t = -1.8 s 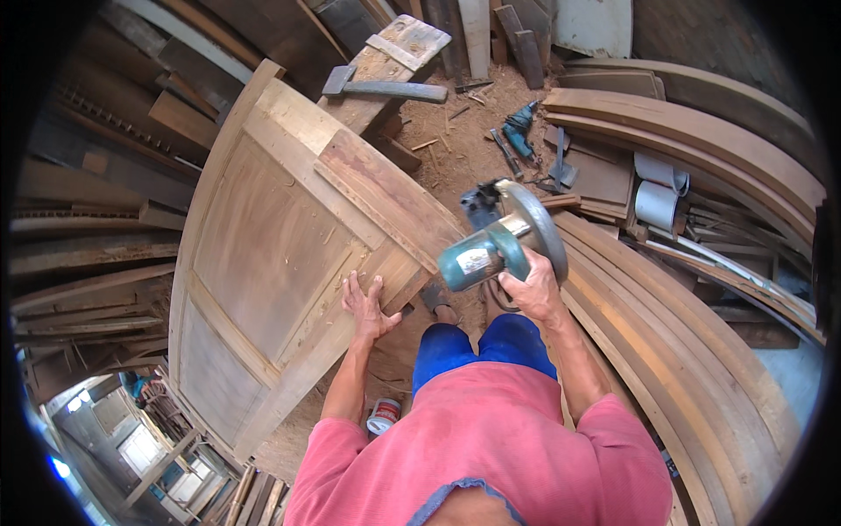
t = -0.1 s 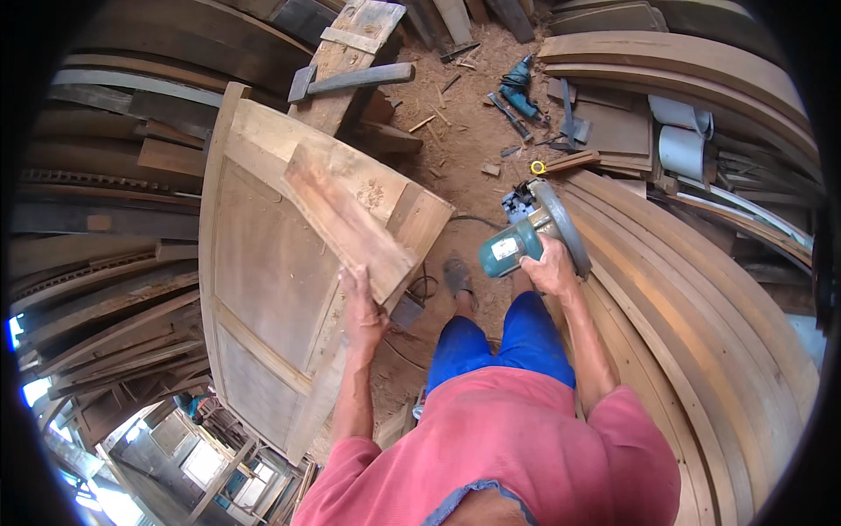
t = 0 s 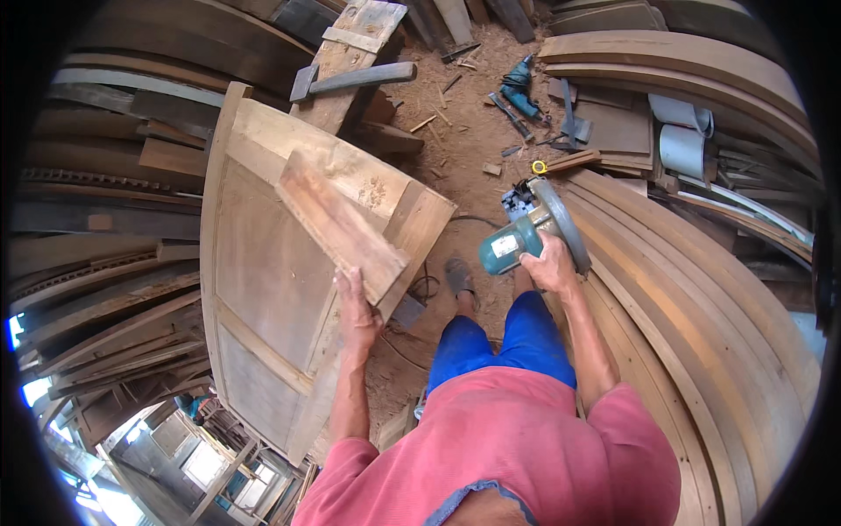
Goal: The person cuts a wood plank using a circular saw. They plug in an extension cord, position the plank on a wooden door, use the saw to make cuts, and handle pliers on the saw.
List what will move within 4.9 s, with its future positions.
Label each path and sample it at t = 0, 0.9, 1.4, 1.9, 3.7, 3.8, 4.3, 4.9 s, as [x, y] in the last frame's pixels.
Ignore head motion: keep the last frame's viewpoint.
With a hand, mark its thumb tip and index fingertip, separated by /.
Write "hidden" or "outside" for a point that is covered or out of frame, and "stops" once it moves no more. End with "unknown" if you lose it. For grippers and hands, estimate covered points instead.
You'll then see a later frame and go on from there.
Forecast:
teal circular saw: [532, 234] [485, 255] [500, 243] [501, 249] [523, 239] [520, 239] [466, 252] [408, 332]
wooden guide plank with crosspiece: [342, 227] [317, 262] hidden hidden [284, 346] [280, 354] [298, 445] [331, 486]
left hand: [368, 308]/[355, 270] [411, 284]/[389, 249] [394, 292]/[384, 253] [374, 309]/[362, 271] [351, 365]/[344, 359] [350, 372]/[344, 366] [339, 433]/[344, 434] [351, 471]/[357, 469]
right hand: [526, 254]/[527, 242] [468, 277]/[471, 265] [477, 270]/[482, 255] [483, 269]/[489, 252] [508, 259]/[518, 261] [507, 258]/[516, 260] [461, 267]/[471, 270] [403, 326]/[409, 330]

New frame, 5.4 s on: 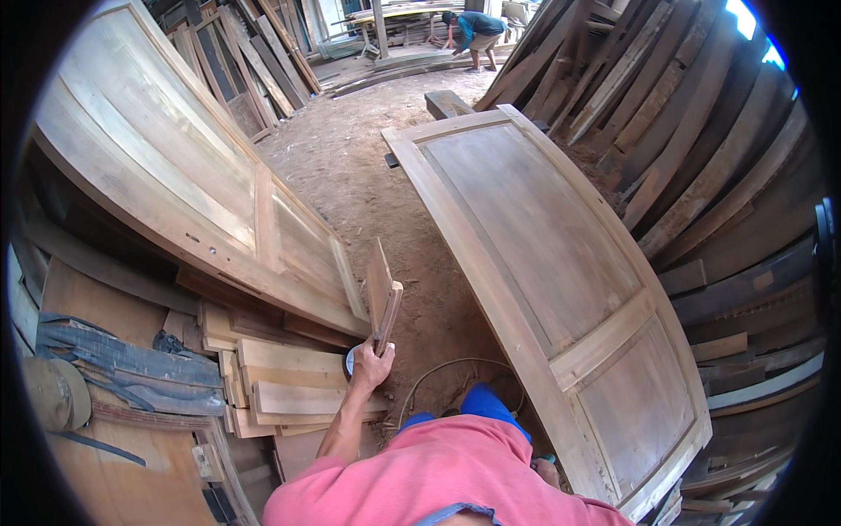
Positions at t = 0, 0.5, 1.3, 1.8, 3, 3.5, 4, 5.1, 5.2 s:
teal circular saw: [547, 464] hidden hidden [464, 309] [416, 225] [393, 193] hidden [400, 116] [396, 119]
wooden guide plank with crosspiece: [382, 292] [357, 251] [363, 167] [333, 134] [324, 100] [324, 85] [305, 85] [328, 75] [334, 70]
left hand: [391, 344]/[384, 344] [370, 303]/[364, 308] [370, 207]/[368, 213] [338, 169]/[337, 174] [326, 124]/[325, 128] [329, 102]/[328, 106] [313, 103]/[312, 108] [327, 88]/[325, 92] [333, 82]/[331, 86]
right hand: [538, 460]/[532, 465] [523, 411]/[519, 417] [495, 337]/[492, 342] [462, 280]/[459, 285] [410, 220]/[406, 222] [391, 185]/[388, 186] [378, 137]/[377, 137] [392, 119]/[393, 121] [396, 119]/[394, 122]

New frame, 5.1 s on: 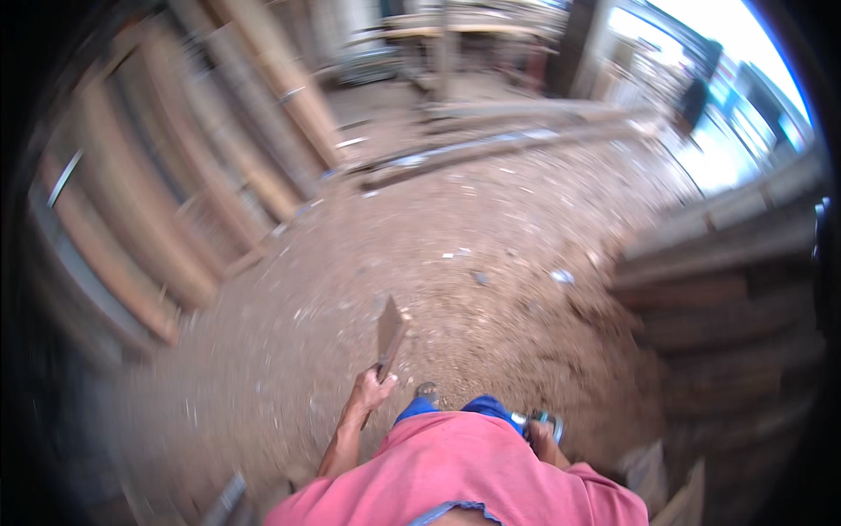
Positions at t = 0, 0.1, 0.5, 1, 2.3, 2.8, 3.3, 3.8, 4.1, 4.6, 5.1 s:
teal circular saw: [539, 426] [528, 424] [530, 474] [539, 459] [557, 444] [572, 409] [574, 400] [593, 422] [613, 417] [603, 476] [609, 510]
wooden guide plank with crosspiece: [390, 337] [403, 310] [563, 288] [665, 328] [715, 491] outside stops
black power cord: hidden hidden [532, 524] [532, 524] [532, 524] [532, 524] [532, 524] [532, 524] [530, 486] outside outside
left hand: [391, 377]/[383, 371] [405, 353]/[397, 350] [526, 318]/[518, 316] [626, 331]/[623, 328] [713, 457]/[715, 462] [688, 498]/[689, 503] [656, 493]/[651, 493] [570, 494]/[568, 470] [542, 520]/[537, 501] outside outside
right hand: [523, 427]/[524, 432] [530, 426]/[525, 432] [526, 459]/[523, 465] [536, 446]/[529, 450] [548, 455]/[551, 451] [557, 416]/[565, 413] [560, 398]/[568, 397] [584, 412]/[593, 413] [608, 406]/[610, 408] [602, 473]/[592, 472] [607, 512]/[602, 514]

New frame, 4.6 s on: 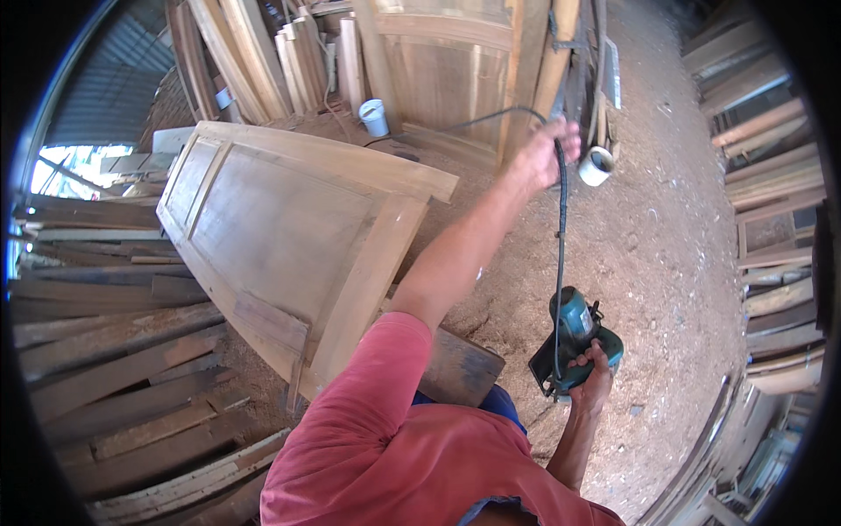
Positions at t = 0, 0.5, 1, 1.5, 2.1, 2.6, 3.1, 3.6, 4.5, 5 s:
teal circular saw: [576, 346] [542, 316] [470, 365] [412, 389] [401, 374] [363, 370] [339, 364] [338, 370] [348, 370] [330, 363]
black power cord: [559, 158] [319, 291] [344, 299] [339, 254] stops
left hand: [558, 119]/[562, 125] [299, 258]/[303, 260] [360, 314]/[345, 305] [314, 395]/[286, 373] [310, 396]/[292, 367] [314, 390]/[292, 359] [313, 390]/[291, 357] [307, 384]/[293, 361] [287, 352]/[290, 352] [297, 356]/[300, 354]
right hand: [595, 345]/[595, 340] [554, 311]/[555, 306] [479, 356]/[482, 348] [417, 389]/[424, 377] [403, 373]/[408, 361] [364, 368]/[373, 359] [340, 363]/[347, 357] [335, 370]/[344, 362] [343, 382]/[352, 373] [330, 370]/[336, 367]

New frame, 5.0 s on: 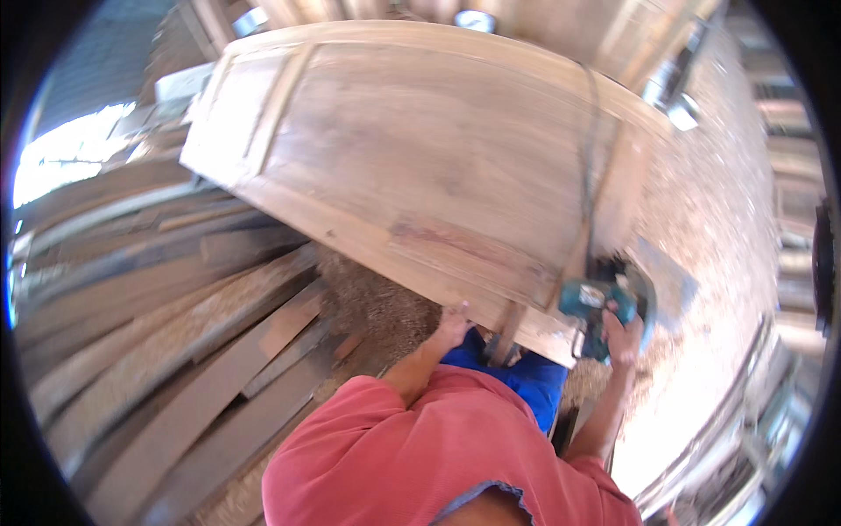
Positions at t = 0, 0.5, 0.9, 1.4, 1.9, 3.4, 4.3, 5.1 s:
teal circular saw: [605, 305] [605, 311] [607, 307] [607, 311] [613, 352] [537, 405] [547, 412] [534, 414]
wooden guide plank with crosspiece: [473, 259] [473, 259] [473, 259] [472, 262] [503, 248] [514, 239] [531, 269] [553, 261]
left hand: [471, 301]/[466, 297] [461, 298]/[462, 298] [456, 297]/[450, 301] [510, 332]/[499, 302] [488, 336]/[497, 307] [459, 309]/[472, 294] [462, 345]/[476, 323] [492, 340]/[503, 318]
right hand: [611, 313]/[612, 308] [600, 314]/[603, 311] [600, 313]/[602, 308] [595, 319]/[601, 311] [610, 361]/[613, 355] [534, 408]/[533, 408] [543, 418]/[545, 416] [530, 418]/[533, 414]

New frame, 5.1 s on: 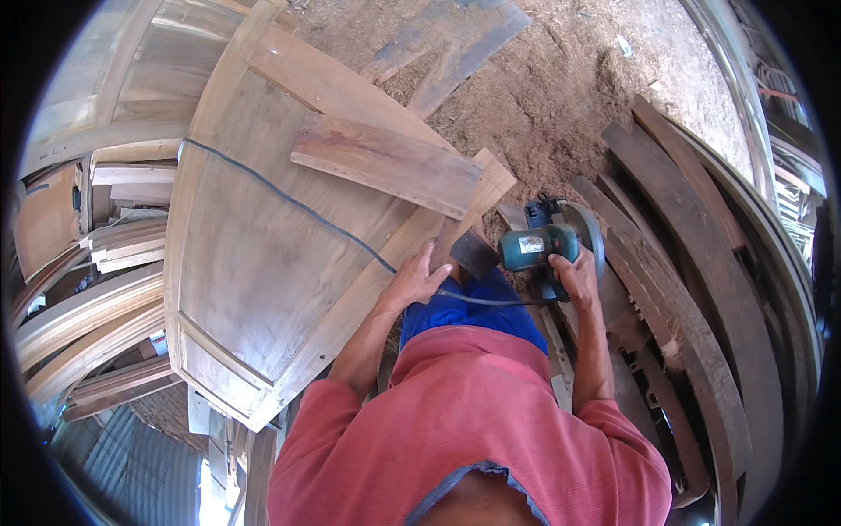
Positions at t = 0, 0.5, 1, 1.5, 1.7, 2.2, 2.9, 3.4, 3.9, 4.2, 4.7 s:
teal circular saw: [553, 247] [546, 253] [536, 254] [539, 251] [539, 248] [556, 218] [553, 217] [532, 220] [545, 215] [544, 207] [541, 195]
wooden guide plank with crosspiece: [388, 167] [395, 183] [395, 183] [393, 182] [391, 183] [386, 161] [375, 154] [392, 171] [402, 152] stops
left hand: [447, 265]/[434, 240] [438, 325]/[422, 306] [441, 298]/[426, 279] [443, 306]/[423, 287] [441, 298]/[423, 282] [444, 271]/[422, 246] [437, 238]/[428, 201] [427, 270]/[433, 239] [439, 247]/[448, 212] [444, 248]/[446, 210] [442, 249]/[442, 227]
right hand: [554, 257]/[555, 247] [547, 260]/[549, 255] [536, 261]/[540, 256] [540, 259]/[543, 255] [540, 254]/[542, 250] [555, 227]/[555, 226] [556, 226]/[558, 220] [537, 232]/[539, 222] [551, 234]/[553, 218] [554, 226]/[555, 209] [558, 217]/[558, 198]

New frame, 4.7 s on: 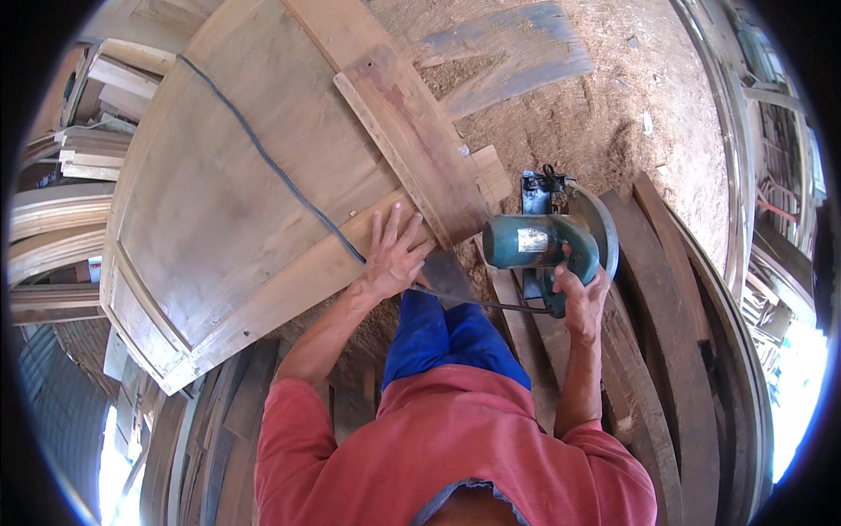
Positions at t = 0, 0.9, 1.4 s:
left hand: [418, 264]/[426, 240] [395, 268]/[417, 248] [396, 269]/[418, 245]

